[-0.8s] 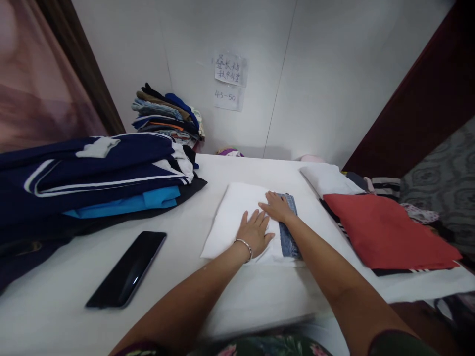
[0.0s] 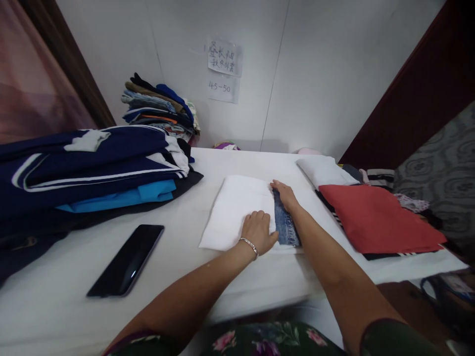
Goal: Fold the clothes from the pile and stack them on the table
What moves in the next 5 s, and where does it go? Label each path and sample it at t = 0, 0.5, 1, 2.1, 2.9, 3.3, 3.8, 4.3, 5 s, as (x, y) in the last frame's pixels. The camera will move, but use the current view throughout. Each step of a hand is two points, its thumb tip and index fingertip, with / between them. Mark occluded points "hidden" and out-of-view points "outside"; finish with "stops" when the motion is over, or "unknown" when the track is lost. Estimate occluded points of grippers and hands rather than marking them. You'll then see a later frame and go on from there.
left hand: (277, 231)/(270, 224) (263, 220)/(266, 221) (282, 235)/(275, 233) (295, 245)/(295, 227) (233, 199)/(221, 196) (235, 197)/(223, 185) (237, 200)/(226, 195) stops
right hand: (276, 181)/(271, 181) (274, 182)/(270, 182) (271, 191)/(266, 185) (288, 206)/(292, 198) (292, 204)/(292, 200) (291, 204)/(299, 195) (301, 203)/(302, 200) (302, 225)/(301, 228) (301, 225)/(304, 237)

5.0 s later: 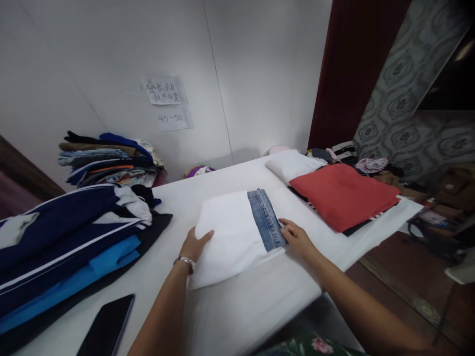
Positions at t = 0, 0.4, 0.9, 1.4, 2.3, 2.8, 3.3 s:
white garment with denim trim: (236, 232) (234, 233) (236, 234) (235, 233) (235, 228) (241, 226) (248, 224)
left hand: (212, 230)/(200, 227) (210, 230)/(200, 228) (212, 233)/(200, 227) (213, 233)/(199, 228) (212, 229)/(202, 229) (219, 225)/(215, 228) (230, 229)/(231, 233)
right hand: (281, 230)/(288, 240) (272, 224)/(270, 209) (245, 210)/(251, 198) (245, 211)/(251, 199) (282, 223)/(285, 214) (285, 213)/(290, 200) (296, 222)/(284, 224)

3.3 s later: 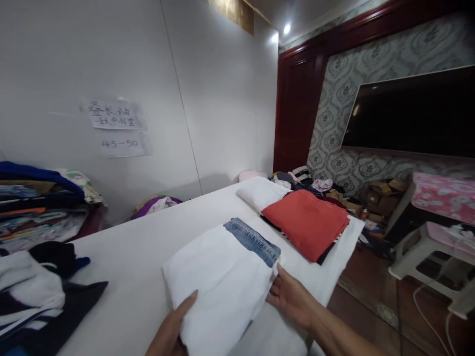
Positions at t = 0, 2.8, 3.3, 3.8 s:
white garment with denim trim: (223, 279) (265, 189) (264, 187) (268, 190)
right hand: (275, 264)/(263, 268) (277, 187)/(276, 189) (263, 195)/(263, 187) (257, 218)/(255, 209)

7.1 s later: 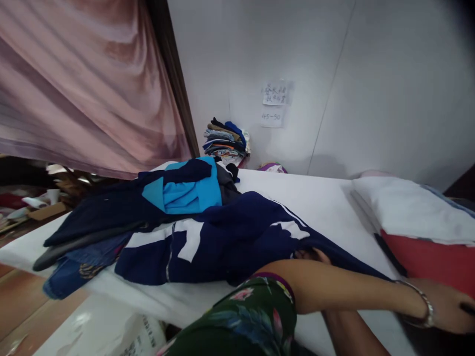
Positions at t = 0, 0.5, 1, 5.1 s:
navy zip jacket with white stripes: (237, 240) (263, 245) (287, 250) hidden
left hand: outside (408, 243)/(418, 240) (259, 202)/(254, 205) unknown

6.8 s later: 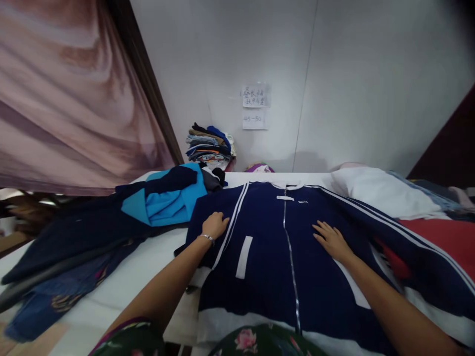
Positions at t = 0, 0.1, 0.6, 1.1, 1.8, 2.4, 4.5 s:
navy zip jacket with white stripes: (286, 252) (286, 253) (285, 256) (282, 253) (281, 253) (285, 252) (269, 252)
left hand: (229, 219)/(224, 221) (224, 221)/(217, 227) (218, 221)/(215, 222) (254, 232)/(253, 223) (249, 233)/(252, 230) (344, 233)/(359, 256) (263, 189)/(259, 185)
right hand: (314, 235)/(311, 226) (314, 235)/(311, 227) (315, 235)/(311, 227) (318, 233)/(314, 225) (438, 268)/(443, 274) (368, 269)/(346, 240) (355, 332)/(349, 287)

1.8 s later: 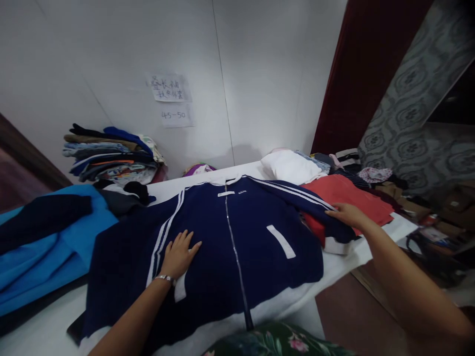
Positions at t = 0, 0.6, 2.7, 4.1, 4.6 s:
navy zip jacket with white stripes: (230, 252) (221, 253) (214, 259) (212, 259) (210, 264)
left hand: (192, 248)/(197, 242) (268, 213)/(282, 226) (197, 195)/(192, 192) (233, 266)/(241, 265) (234, 268)/(241, 269)
right hand: (326, 211)/(329, 214) (282, 236)/(267, 219) (290, 287)/(281, 253) (298, 306)/(288, 286) (294, 300)/(287, 298)

